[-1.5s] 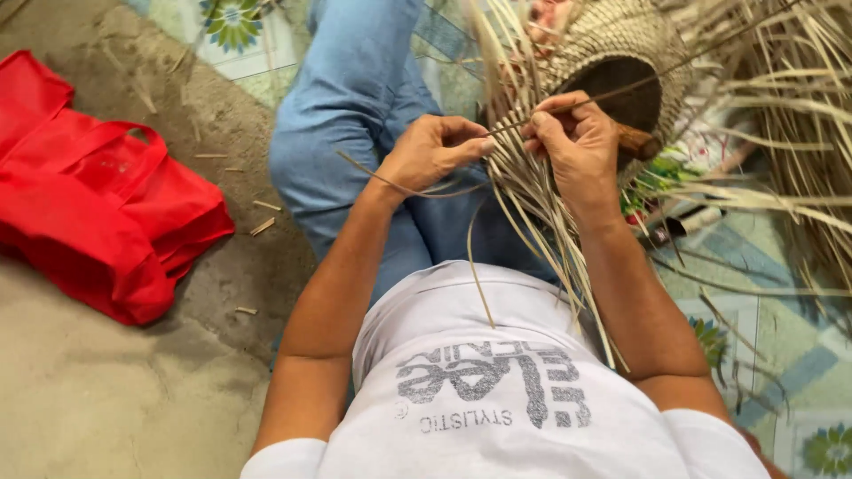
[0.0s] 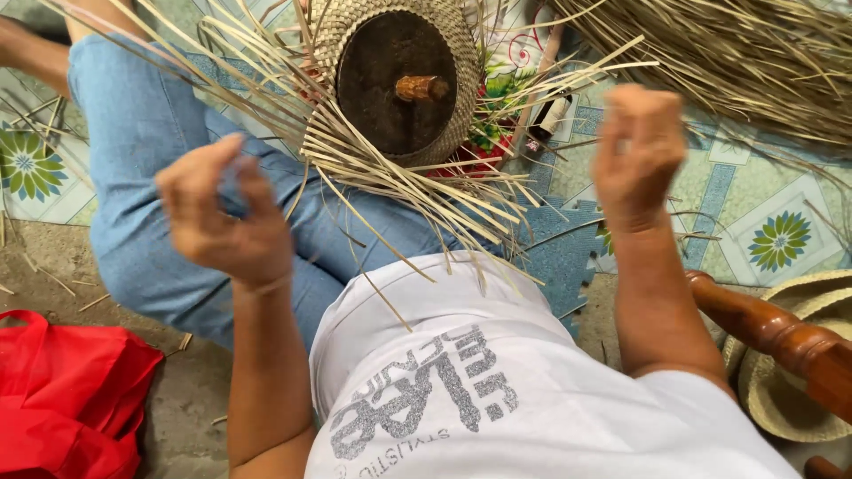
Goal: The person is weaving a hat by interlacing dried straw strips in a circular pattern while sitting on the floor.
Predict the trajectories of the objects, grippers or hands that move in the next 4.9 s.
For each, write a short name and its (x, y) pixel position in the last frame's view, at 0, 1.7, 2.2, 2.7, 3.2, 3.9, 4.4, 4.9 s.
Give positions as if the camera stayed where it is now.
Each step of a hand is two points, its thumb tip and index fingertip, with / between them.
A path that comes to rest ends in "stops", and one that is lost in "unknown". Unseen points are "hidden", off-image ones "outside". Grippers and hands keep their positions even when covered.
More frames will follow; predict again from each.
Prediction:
partly woven straw hat on a wooden mold: (394, 73) (394, 73) (375, 56) (363, 60) (338, 48) (362, 46) (366, 46) (366, 67)
long dark straw strip: (166, 64) (221, 266) (279, 139) (284, 153) (248, 156) (267, 135) (273, 131) (277, 105)
left hand: (248, 154)/(237, 139) (95, 290)/(88, 275) (238, 195)/(241, 188) (269, 199)/(273, 199) (213, 280)/(220, 289) (258, 165)/(257, 152) (261, 159)/(259, 149) (272, 154)/(276, 146)
right hand: (617, 106)/(607, 105) (230, 52)/(253, 96) (301, 102)/(308, 100) (289, 123)/(287, 120) (271, 125)/(269, 123) (273, 127)/(273, 122) (275, 126)/(275, 125) outside

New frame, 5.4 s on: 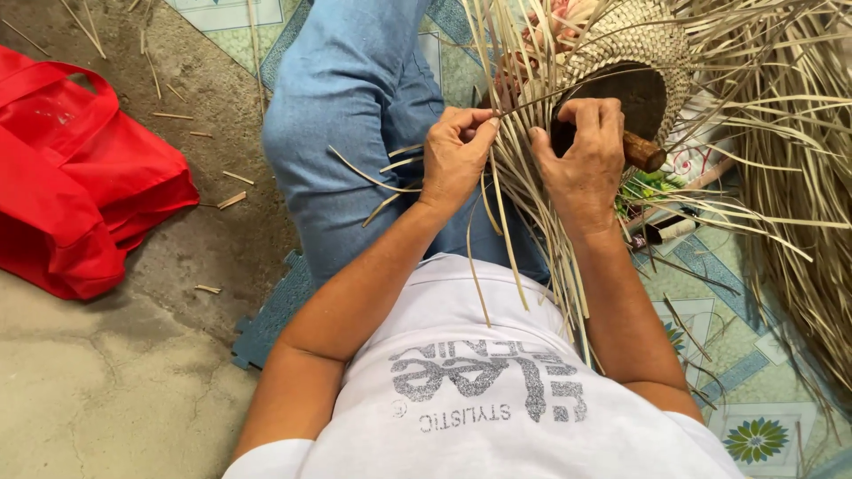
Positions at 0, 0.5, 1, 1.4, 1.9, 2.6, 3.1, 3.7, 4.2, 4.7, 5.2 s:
partly woven straw hat on a wooden mold: (610, 90) (605, 92) (600, 95) (601, 97) (616, 99) (616, 105) (620, 97) (624, 104) (611, 103) (613, 102) (633, 127)
left hand: (493, 126)/(495, 119) (490, 125)/(497, 116) (491, 126)/(498, 118) (492, 133)/(503, 127) (503, 134)/(509, 130) (506, 125)/(512, 130) (513, 119)/(516, 117) (516, 121)/(510, 136) (514, 108)/(511, 118) (524, 108)/(517, 121) (546, 112)/(544, 114)
right hand: (536, 131)/(565, 121) (529, 141)/(563, 120) (514, 131)/(499, 123) (496, 124)/(490, 118) (497, 105)/(496, 104) (514, 138)/(504, 135) (523, 123)/(520, 121) (511, 72)/(514, 67) (536, 145)/(536, 144) (532, 149)/(539, 145) (595, 219)/(589, 229)

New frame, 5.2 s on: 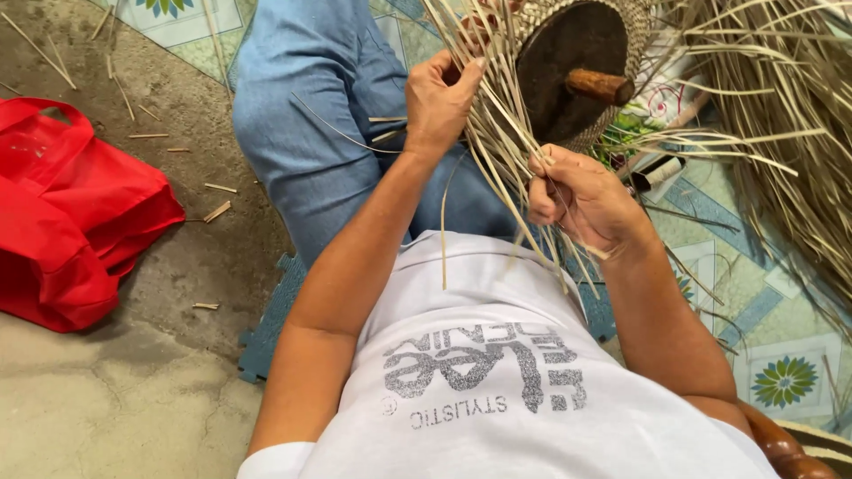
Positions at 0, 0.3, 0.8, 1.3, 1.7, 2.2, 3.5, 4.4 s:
partly woven straw hat on a wooden mold: (566, 60) (564, 69) (561, 48) (552, 38) (542, 49) (530, 29) (550, 39) (560, 47)
long dark straw strip: hidden hidden (533, 67) (533, 24) (518, 34) (452, 52) hidden hidden
left hand: (479, 63)/(479, 66) (477, 63)/(477, 67) (462, 55)/(463, 79) (378, 121)/(377, 121) (306, 119)/(296, 98) (434, 59)/(430, 73) (430, 100)/(400, 89) (487, 72)/(467, 52)
right hand: (544, 162)/(540, 173) (552, 187)/(543, 194) (647, 78)/(641, 86) outside outside (464, 42)/(466, 41) (489, 137)/(471, 98) (534, 215)/(528, 205)

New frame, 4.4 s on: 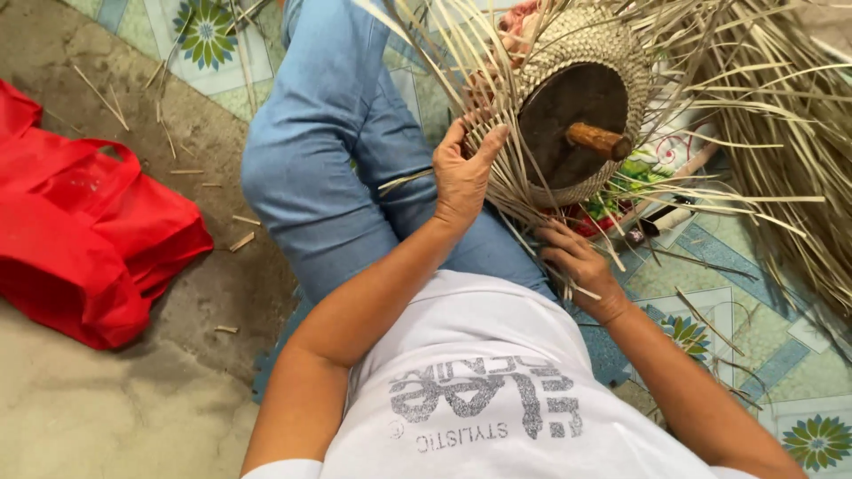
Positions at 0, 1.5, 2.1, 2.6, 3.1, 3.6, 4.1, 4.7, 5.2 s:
partly woven straw hat on a wooden mold: (572, 109) (577, 98) (571, 108) (582, 92) (577, 101) (573, 97) (570, 92) (585, 110) (575, 108)
left hand: (501, 131)/(484, 111) (515, 157)/(501, 136) (528, 118)/(519, 110) (530, 101)/(518, 101) (530, 106)/(520, 103) (528, 115)/(526, 103) (519, 110)/(519, 102) (514, 130)/(505, 124) (465, 151)/(465, 152)
right hand: (545, 262)/(539, 252) (608, 131)/(603, 125) (575, 129)/(580, 117) (663, 76)/(648, 83) (645, 104)/(639, 105) (535, 110)/(530, 92) (529, 100)/(532, 102) (420, 214)/(406, 218) (410, 215)/(402, 217)

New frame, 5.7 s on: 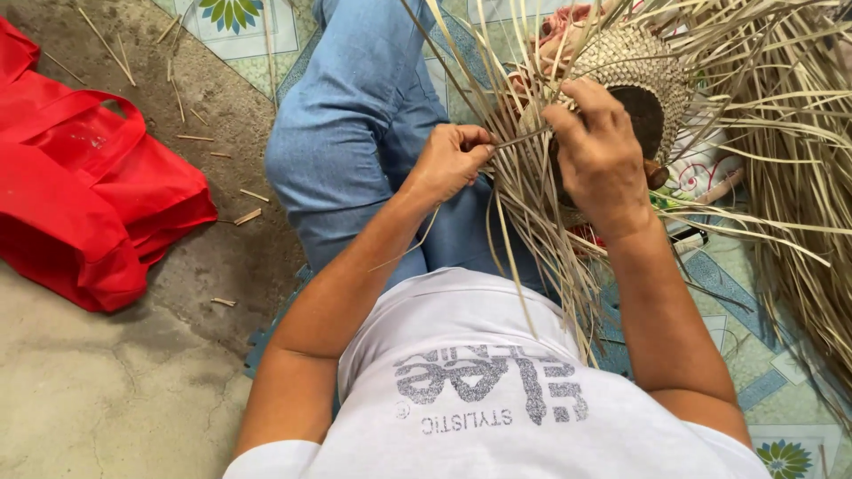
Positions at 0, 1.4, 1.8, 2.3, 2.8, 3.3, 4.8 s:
left hand: (488, 153)/(493, 154) (471, 152)/(481, 147) (489, 152)/(496, 148) (489, 147)/(495, 143) (490, 138)/(492, 132) (503, 142)/(508, 145) (506, 139)/(508, 140)
right hand: (561, 129)/(548, 114) (489, 138)/(491, 130) (492, 139)/(490, 129) (492, 121)/(473, 107) (506, 142)/(516, 142) (501, 117)/(498, 114) (510, 121)/(513, 113)

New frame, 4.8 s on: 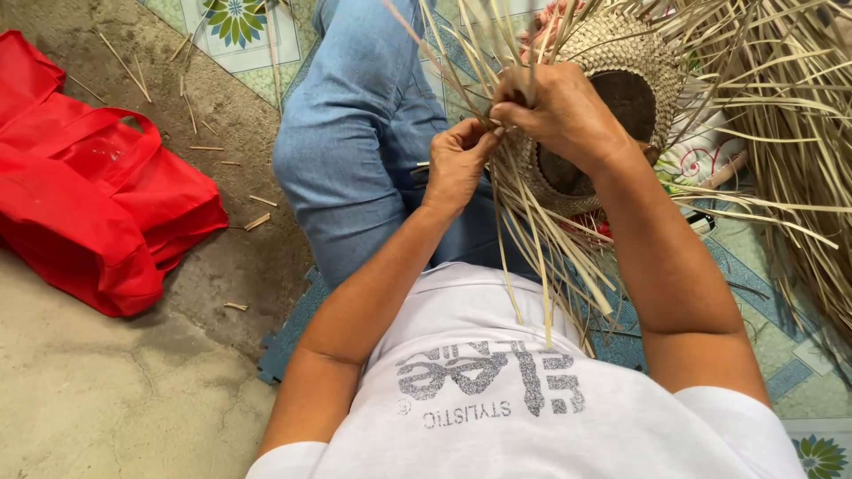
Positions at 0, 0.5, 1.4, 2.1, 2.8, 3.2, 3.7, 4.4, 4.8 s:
partly woven straw hat on a wooden mold: (599, 109) (601, 109) (594, 110) (598, 110) (603, 109) (604, 117) (608, 108) (616, 112) (615, 108)
left hand: (498, 135)/(500, 135) (496, 135)/(506, 135) (501, 130)/(504, 122) (514, 127)/(516, 113) (521, 126)/(527, 113) (528, 126)/(528, 131) (534, 122)/(536, 108) (544, 119)/(538, 115) (542, 115)/(530, 117)
right hand: (500, 116)/(502, 108) (500, 117)/(500, 117) (515, 134)/(510, 135) (519, 123)/(516, 114) (530, 117)/(533, 109) (555, 115)/(538, 112) (555, 107)/(553, 102) (564, 79)/(557, 79) (553, 85)/(553, 84)

